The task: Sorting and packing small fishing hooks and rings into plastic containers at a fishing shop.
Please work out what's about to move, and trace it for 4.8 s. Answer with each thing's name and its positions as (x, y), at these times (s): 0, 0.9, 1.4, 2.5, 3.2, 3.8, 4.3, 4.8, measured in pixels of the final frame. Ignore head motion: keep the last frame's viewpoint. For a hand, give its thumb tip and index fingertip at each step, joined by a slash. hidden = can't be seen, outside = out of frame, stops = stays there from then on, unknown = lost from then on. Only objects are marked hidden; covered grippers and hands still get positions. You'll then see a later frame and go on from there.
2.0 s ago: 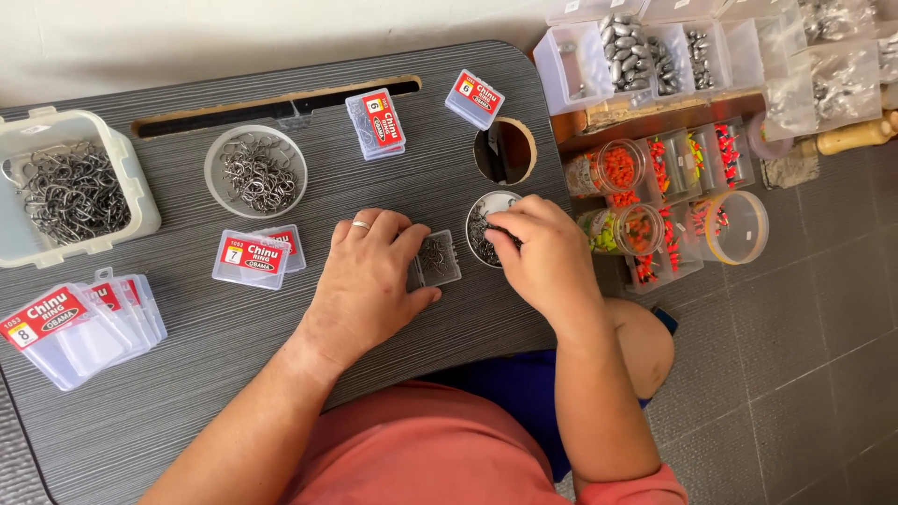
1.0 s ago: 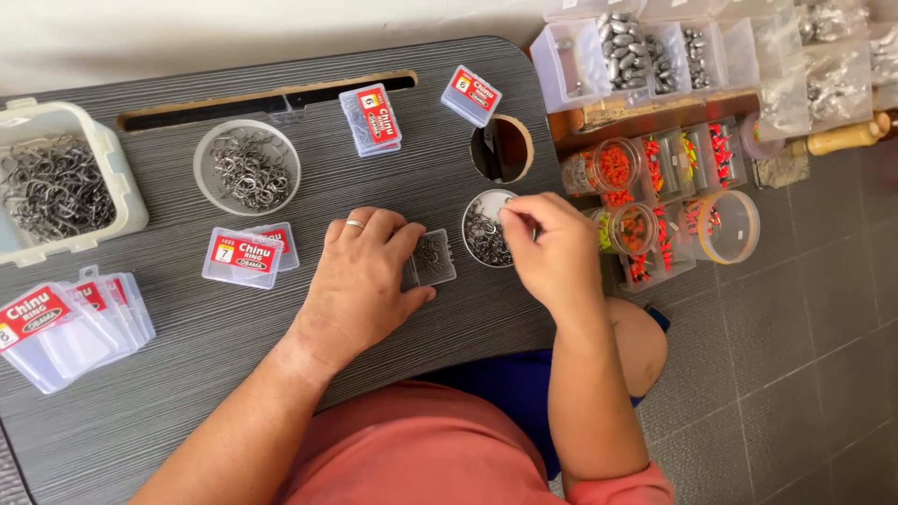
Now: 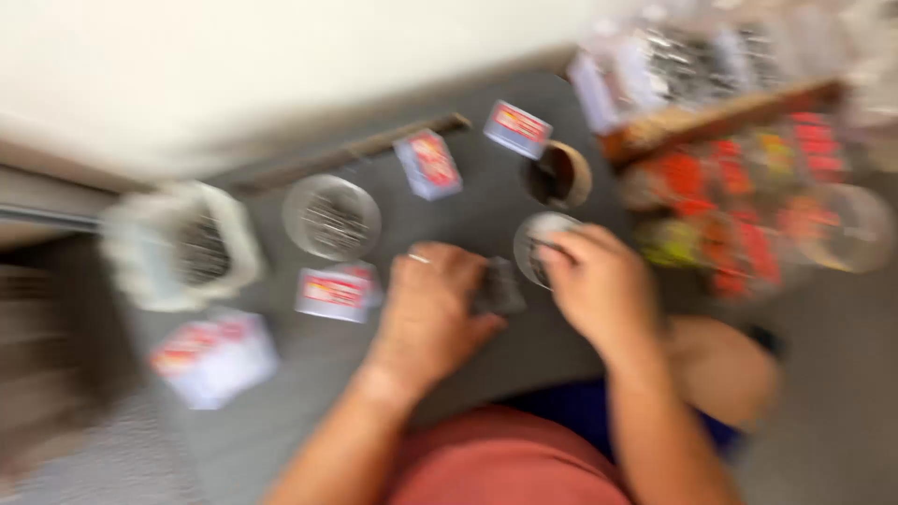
small dark fishing hook: hidden (555, 250) (491, 278) hidden hidden hidden hidden hidden
small dark fishing hook: hidden hidden hidden hidden (550, 259) (502, 271) hidden hidden
left hand: (490, 326)/(483, 265) (477, 327)/(471, 259) (476, 324)/(472, 259) (513, 325)/(504, 260) (476, 323)/(470, 256) stops
right hand: (548, 252)/(547, 237) (564, 253)/(558, 252) (501, 280)/(489, 279) (588, 262)/(586, 261) (562, 259)/(554, 266) (511, 267)/(509, 263) (550, 252)/(547, 254) (560, 247)/(552, 248)

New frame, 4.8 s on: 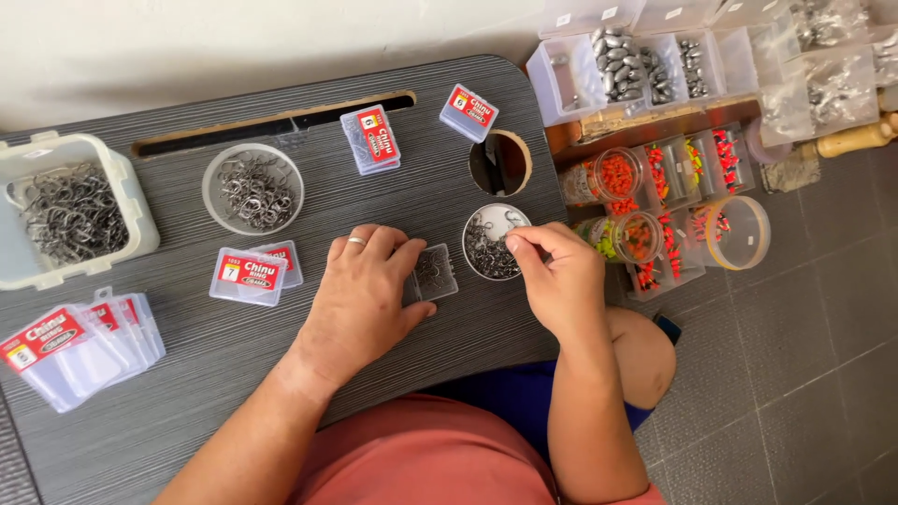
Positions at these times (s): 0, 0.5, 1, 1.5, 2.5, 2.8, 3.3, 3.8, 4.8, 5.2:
small dark fishing hook: (505, 237) (452, 269) hidden hidden hidden hidden hidden hidden hidden hidden
small dark fishing hook: hidden hidden hidden hidden (501, 243) (447, 258) hidden hidden hidden hidden
right hand: (514, 238)/(507, 239) (464, 270)/(457, 265) (519, 229)/(517, 227) (508, 233)/(511, 232) (508, 246)/(505, 235) (460, 263)/(446, 251) (499, 248)/(492, 249) (501, 254)/(495, 250) (501, 246)/(495, 242) (514, 248)/(508, 247)

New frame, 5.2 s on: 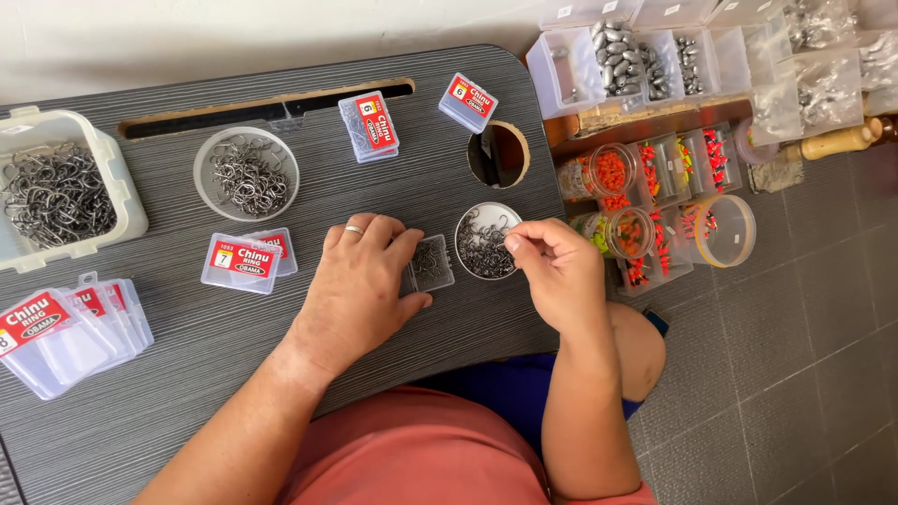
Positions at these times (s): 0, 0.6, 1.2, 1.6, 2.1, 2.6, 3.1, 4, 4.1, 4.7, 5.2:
small dark fishing hook: (504, 236) (460, 263) (467, 260) (457, 248) hidden hidden hidden hidden hidden hidden hidden
small tangle of fishing hooks: hidden hidden hidden hidden hidden hidden (508, 243) (506, 242) (504, 240) (456, 224) (446, 242)
left hand: (423, 304)/(417, 237) (458, 272)/(449, 260) (446, 253)/(438, 256) (440, 247)/(429, 251) (439, 263)/(429, 261) (424, 254)/(422, 246) (435, 258)/(431, 253) (500, 244)/(490, 246) (497, 239)/(488, 242) (452, 229)/(455, 232) (442, 243)/(445, 249)
right hand: (513, 238)/(507, 238) (468, 260)/(465, 257) (479, 258)/(473, 256) (471, 246)/(457, 240) (526, 226)/(523, 221) (497, 240)/(490, 237) (516, 243)/(512, 231) (520, 247)/(514, 240) (517, 249)/(513, 241) (505, 246)/(494, 239) (453, 255)/(443, 241)

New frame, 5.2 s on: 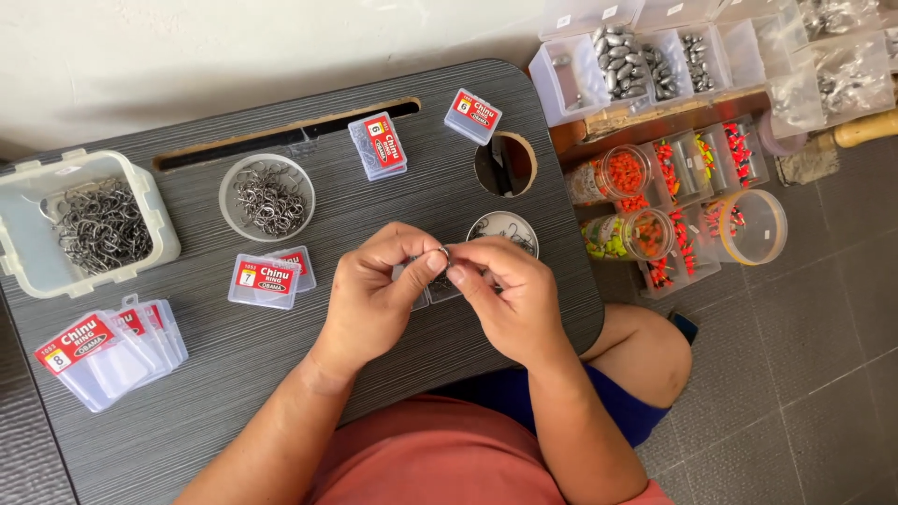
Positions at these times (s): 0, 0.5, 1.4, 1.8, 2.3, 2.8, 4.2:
right hand: (454, 267)/(444, 254) (470, 258)/(459, 257) (453, 268)/(447, 263) (461, 263)/(446, 262) (479, 260)/(470, 256) (463, 270)/(453, 266) (451, 271)/(447, 267)

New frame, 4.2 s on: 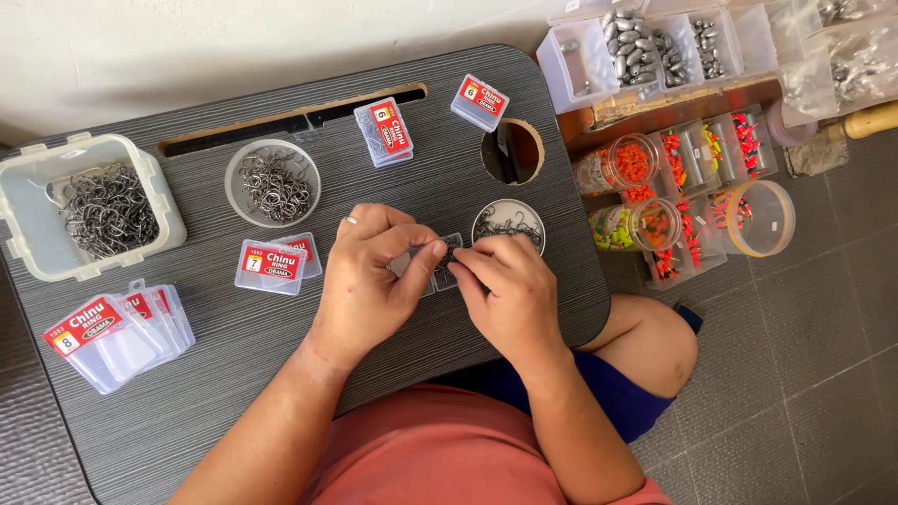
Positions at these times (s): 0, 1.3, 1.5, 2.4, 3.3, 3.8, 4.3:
small tangle of fishing hooks: hidden hidden hidden (520, 239) (519, 238) (516, 245) (473, 264)
left hand: (439, 239)/(438, 247) (436, 232)/(430, 236) (438, 233)/(434, 236) (517, 249)/(506, 247) (450, 237)/(450, 243) (456, 263)/(451, 264) (467, 266)/(470, 270)
right hand: (458, 258)/(454, 254) (517, 225)/(514, 229) (506, 233)/(505, 220) (529, 245)/(527, 243) (526, 245)/(528, 235) (525, 250)/(527, 239) (479, 275)/(477, 257)

